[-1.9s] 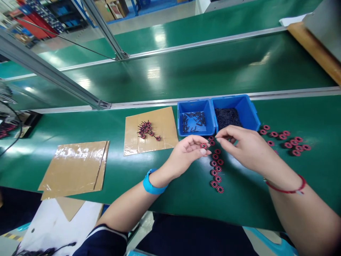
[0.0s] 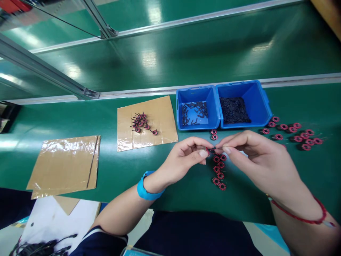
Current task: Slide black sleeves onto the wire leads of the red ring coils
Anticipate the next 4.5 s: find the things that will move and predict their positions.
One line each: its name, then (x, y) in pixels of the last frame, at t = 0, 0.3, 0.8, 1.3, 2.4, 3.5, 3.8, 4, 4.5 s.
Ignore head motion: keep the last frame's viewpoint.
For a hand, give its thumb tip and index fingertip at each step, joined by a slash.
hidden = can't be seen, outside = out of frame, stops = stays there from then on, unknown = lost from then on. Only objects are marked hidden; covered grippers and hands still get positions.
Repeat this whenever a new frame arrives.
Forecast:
red ring coil with wire leads: (207, 152) (207, 152) (205, 150) (203, 147) (207, 151) (206, 155) (204, 152) (208, 160) (205, 156)
left hand: (210, 152)/(213, 148) (212, 154)/(215, 149) (211, 152)/(214, 147) (203, 144)/(208, 142) (208, 152)/(208, 148) (206, 145)/(208, 153) (203, 142)/(206, 151) (210, 149)/(208, 158) (204, 146)/(208, 154)
right hand: (224, 148)/(224, 152) (219, 148)/(218, 151) (217, 145)/(216, 147) (214, 149)/(204, 147) (217, 144)/(214, 141) (213, 153)/(212, 157) (226, 145)/(223, 145) (211, 152)/(204, 154) (225, 132)/(224, 135)

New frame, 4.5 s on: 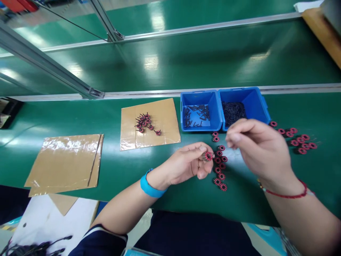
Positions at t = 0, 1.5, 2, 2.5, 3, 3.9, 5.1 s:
red ring coil with wire leads: (208, 156) (206, 148) (206, 149) (206, 147) (205, 145) stops
short black sleeves: hidden (220, 133) (220, 138) (218, 137) (218, 138) (214, 139) (209, 144)
left hand: (208, 146)/(211, 154) (206, 146)/(207, 146) (204, 145)/(208, 147) (205, 146)/(209, 143) (205, 146)/(206, 139) (206, 148)/(202, 142) (207, 150)/(202, 138)
right hand: (228, 133)/(226, 135) (224, 133)/(224, 132) (226, 138)/(224, 135) (225, 138)/(221, 132) (224, 138)/(222, 134) (223, 138)/(220, 135) (212, 144)/(211, 144)

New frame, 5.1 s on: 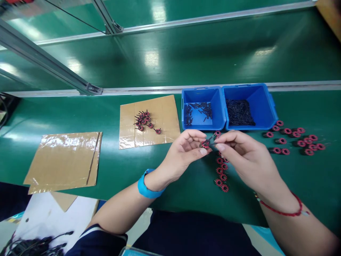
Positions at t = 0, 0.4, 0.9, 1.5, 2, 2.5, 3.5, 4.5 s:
red ring coil with wire leads: (205, 146) (204, 142) (207, 147) (209, 148) (208, 152) (136, 140) hidden hidden
left hand: (210, 151)/(205, 138) (207, 146)/(206, 138) (209, 148)/(210, 140) (210, 149)/(210, 142) (208, 153)/(213, 140) (142, 142)/(141, 137) (161, 133)/(160, 125) (218, 187)/(217, 183)
right hand: (215, 145)/(214, 144) (224, 141)/(221, 130) (212, 148)/(215, 150) (212, 150)/(216, 152) (213, 147)/(215, 152) (222, 144)/(219, 147) (226, 143)/(221, 144) (227, 109)/(223, 113)

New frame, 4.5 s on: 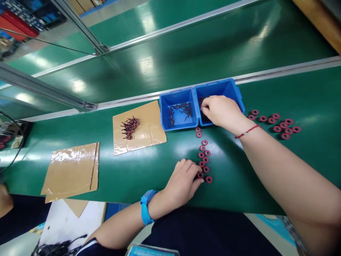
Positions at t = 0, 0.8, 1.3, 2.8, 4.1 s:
red ring coil with wire leads: (200, 175) (184, 152) (184, 152) (185, 153) hidden
left hand: (203, 180)/(202, 176) (184, 153)/(187, 149) (185, 154)/(187, 150) (186, 154)/(188, 150) (182, 147)/(184, 144)
right hand: (204, 106)/(202, 110) (198, 136)/(199, 139) (198, 140)/(199, 140) (193, 142)/(195, 147) (191, 147)/(182, 143)

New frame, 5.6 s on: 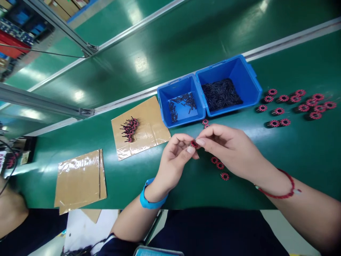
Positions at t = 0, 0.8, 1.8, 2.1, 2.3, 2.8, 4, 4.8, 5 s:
red ring coil with wire leads: (194, 144) (198, 147) (194, 145) (194, 146) (194, 146) (197, 148) (196, 149) (193, 150) (196, 153)
left hand: (195, 147)/(192, 142) (198, 149)/(197, 145) (198, 148)/(193, 144) (199, 148)/(193, 145) (198, 150)/(193, 146) (200, 150)/(197, 147) (192, 148)/(198, 145) (188, 142)/(196, 150) (192, 144)/(199, 155)
right hand: (196, 139)/(197, 147) (202, 138)/(204, 149) (197, 136)/(200, 146) (198, 138)/(200, 147) (199, 138)/(200, 148) (201, 138)/(204, 149) (199, 144)/(198, 152) (199, 145)/(195, 146) (199, 140)/(200, 149)

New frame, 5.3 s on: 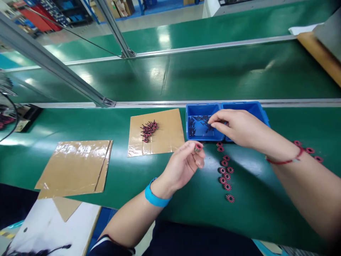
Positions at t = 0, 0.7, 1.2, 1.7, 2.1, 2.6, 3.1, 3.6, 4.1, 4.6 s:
red ring coil with wire leads: (198, 148) (188, 140) (201, 151) (209, 158) (209, 157) (208, 157) (208, 156) (209, 157) (206, 152) (207, 153)
short black sleeves: hidden hidden (217, 136) (220, 146) (219, 146) (219, 147) (219, 144) (219, 143) (218, 144) (213, 148)
left hand: (195, 142)/(200, 147) (185, 135)/(188, 140) (199, 144)/(204, 151) (206, 151)/(210, 158) (206, 150)/(211, 158) (206, 150)/(210, 157) (206, 150)/(210, 156) (207, 150)/(210, 157) (203, 149)/(207, 148) (205, 150)/(208, 150)
right hand: (212, 123)/(208, 127) (205, 120)/(204, 123) (217, 133)/(216, 134) (223, 143)/(223, 142) (222, 144)/(221, 143) (221, 145)/(220, 143) (220, 143)/(219, 141) (218, 144)/(218, 143) (223, 141)/(221, 142) (223, 147)/(219, 146)

